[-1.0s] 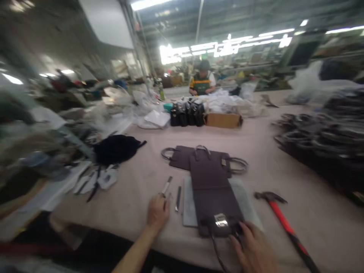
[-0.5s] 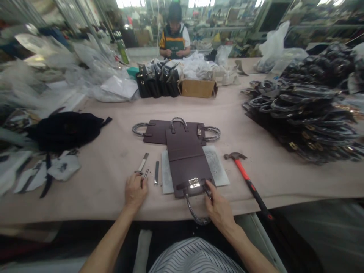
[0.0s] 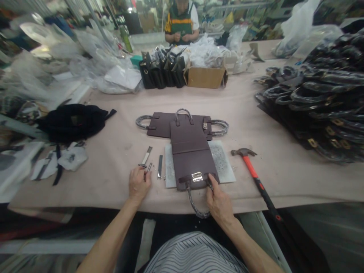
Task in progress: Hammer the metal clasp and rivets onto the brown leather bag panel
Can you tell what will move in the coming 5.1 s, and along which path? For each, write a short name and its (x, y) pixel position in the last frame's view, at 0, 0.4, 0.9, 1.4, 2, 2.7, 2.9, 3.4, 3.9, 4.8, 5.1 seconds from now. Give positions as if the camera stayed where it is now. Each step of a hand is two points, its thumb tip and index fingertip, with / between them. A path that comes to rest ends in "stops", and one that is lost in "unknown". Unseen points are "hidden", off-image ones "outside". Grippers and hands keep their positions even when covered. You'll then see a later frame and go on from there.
two-pronged metal punch: (146, 157) (146, 157) (146, 157) (146, 157) (146, 157) (147, 155) (145, 154) (159, 161) (163, 165) (167, 172) (167, 172)
left hand: (149, 171)/(148, 174) (149, 171)/(148, 174) (149, 171)/(148, 174) (141, 168)/(143, 169) (134, 166)/(135, 166) (147, 162)/(144, 163) (148, 160)/(144, 163) (169, 167)/(167, 163) (173, 171)/(172, 169) (176, 175)/(175, 173) (176, 175)/(176, 173)
right hand: (210, 187)/(209, 175) (209, 182)/(208, 170) (208, 183)/(208, 170) (207, 183)/(208, 169) (208, 183)/(208, 169) (198, 175)/(195, 170) (190, 183)/(185, 179) (189, 187)/(181, 180) (189, 185)/(181, 180) (188, 188)/(180, 181) (188, 189)/(180, 181)

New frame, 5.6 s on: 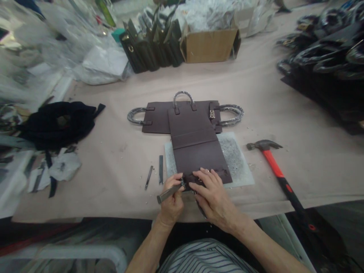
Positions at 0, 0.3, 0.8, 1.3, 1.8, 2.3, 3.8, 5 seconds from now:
claw hammer with red and black handle: (281, 177) (281, 177) (281, 177) (281, 177) (281, 177) (285, 185) (275, 171) (272, 176)
two-pronged metal punch: (170, 192) (170, 194) (169, 194) (173, 190) (178, 183) (185, 178) (185, 178) (138, 170)
left hand: (179, 185)/(181, 184) (179, 186)/(181, 184) (180, 186)/(180, 185) (181, 185)/(184, 184) (184, 181)/(187, 181) (186, 181)/(190, 178) (186, 181)/(190, 177) (150, 171)/(149, 168)
right hand: (198, 191)/(189, 184) (191, 169)/(195, 169) (186, 171)/(190, 167) (192, 168)/(193, 168) (250, 161)/(250, 157) (267, 172)/(272, 172) (269, 164)/(270, 176) (230, 181)/(223, 173)

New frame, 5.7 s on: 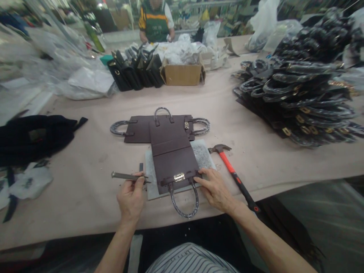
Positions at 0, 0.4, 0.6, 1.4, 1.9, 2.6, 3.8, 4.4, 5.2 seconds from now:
claw hammer with red and black handle: (233, 173) (233, 173) (233, 173) (233, 173) (233, 173) (233, 173) (233, 173) (235, 178) (270, 198)
two-pronged metal punch: (129, 177) (152, 171) (165, 169) (181, 167) (181, 168) (181, 169) (191, 173) (194, 172) (197, 172)
left hand: (141, 177)/(141, 173) (163, 173)/(162, 169) (173, 171)/(174, 168) (188, 171)/(188, 169) (189, 171)/(188, 169) (189, 172)/(189, 169) (193, 174)/(194, 173) (195, 175)/(198, 172) (195, 174)/(199, 175)
right hand: (205, 186)/(194, 179) (203, 186)/(194, 180) (204, 185)/(194, 179) (206, 186)/(194, 180) (196, 167)/(198, 168) (194, 167)/(197, 165) (217, 161)/(215, 160) (229, 180)/(232, 180) (268, 201)/(266, 206)

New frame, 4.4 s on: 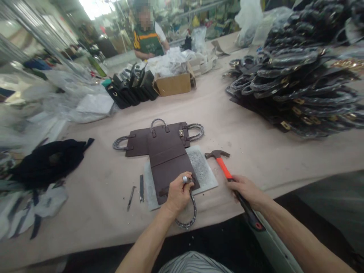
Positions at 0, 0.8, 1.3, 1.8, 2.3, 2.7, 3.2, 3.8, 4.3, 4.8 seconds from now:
claw hammer with red and black handle: (232, 181) (249, 203) (239, 174) (235, 162) (237, 169) stops
two-pronged metal punch: (186, 180) (190, 178) (191, 178) (191, 177) (152, 163) (110, 185) (115, 189) stops
thin metal rod punch: (131, 198) (131, 198) (131, 198) (131, 198) (131, 198) (131, 198) (131, 198) (131, 198) (131, 198) (129, 191)
right hand: (226, 184)/(229, 184) (240, 207)/(244, 212) unknown

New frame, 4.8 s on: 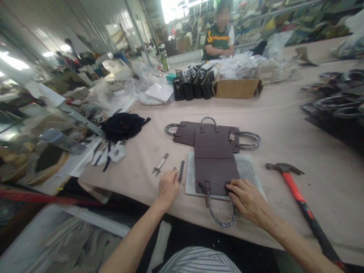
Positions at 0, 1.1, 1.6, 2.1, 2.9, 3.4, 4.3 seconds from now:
flat dark metal chisel: (181, 171) (182, 169) (181, 171) (180, 174) (195, 170) (206, 175) (210, 182)
thin metal rod punch: (173, 171) (162, 170) stops
left hand: (176, 176)/(179, 173) (181, 178)/(180, 177) (184, 174)/(183, 171) (182, 178)/(182, 174) (203, 173)/(196, 169) (210, 180)/(207, 176) (213, 185)/(212, 183)

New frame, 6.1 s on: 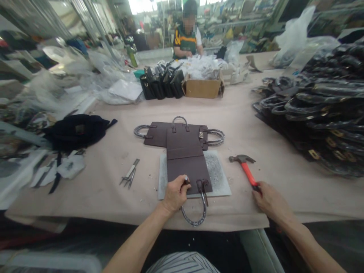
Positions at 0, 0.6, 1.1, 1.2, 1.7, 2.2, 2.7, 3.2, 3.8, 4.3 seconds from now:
claw hammer with red and black handle: (254, 185) (236, 190) (233, 193) (244, 192) (244, 179) (243, 184) stops
right hand: (253, 190)/(254, 188) (227, 191)/(235, 201) (226, 196)/(232, 206) (232, 195)/(234, 205) (243, 177)/(244, 186) (196, 188)/(195, 182) stops

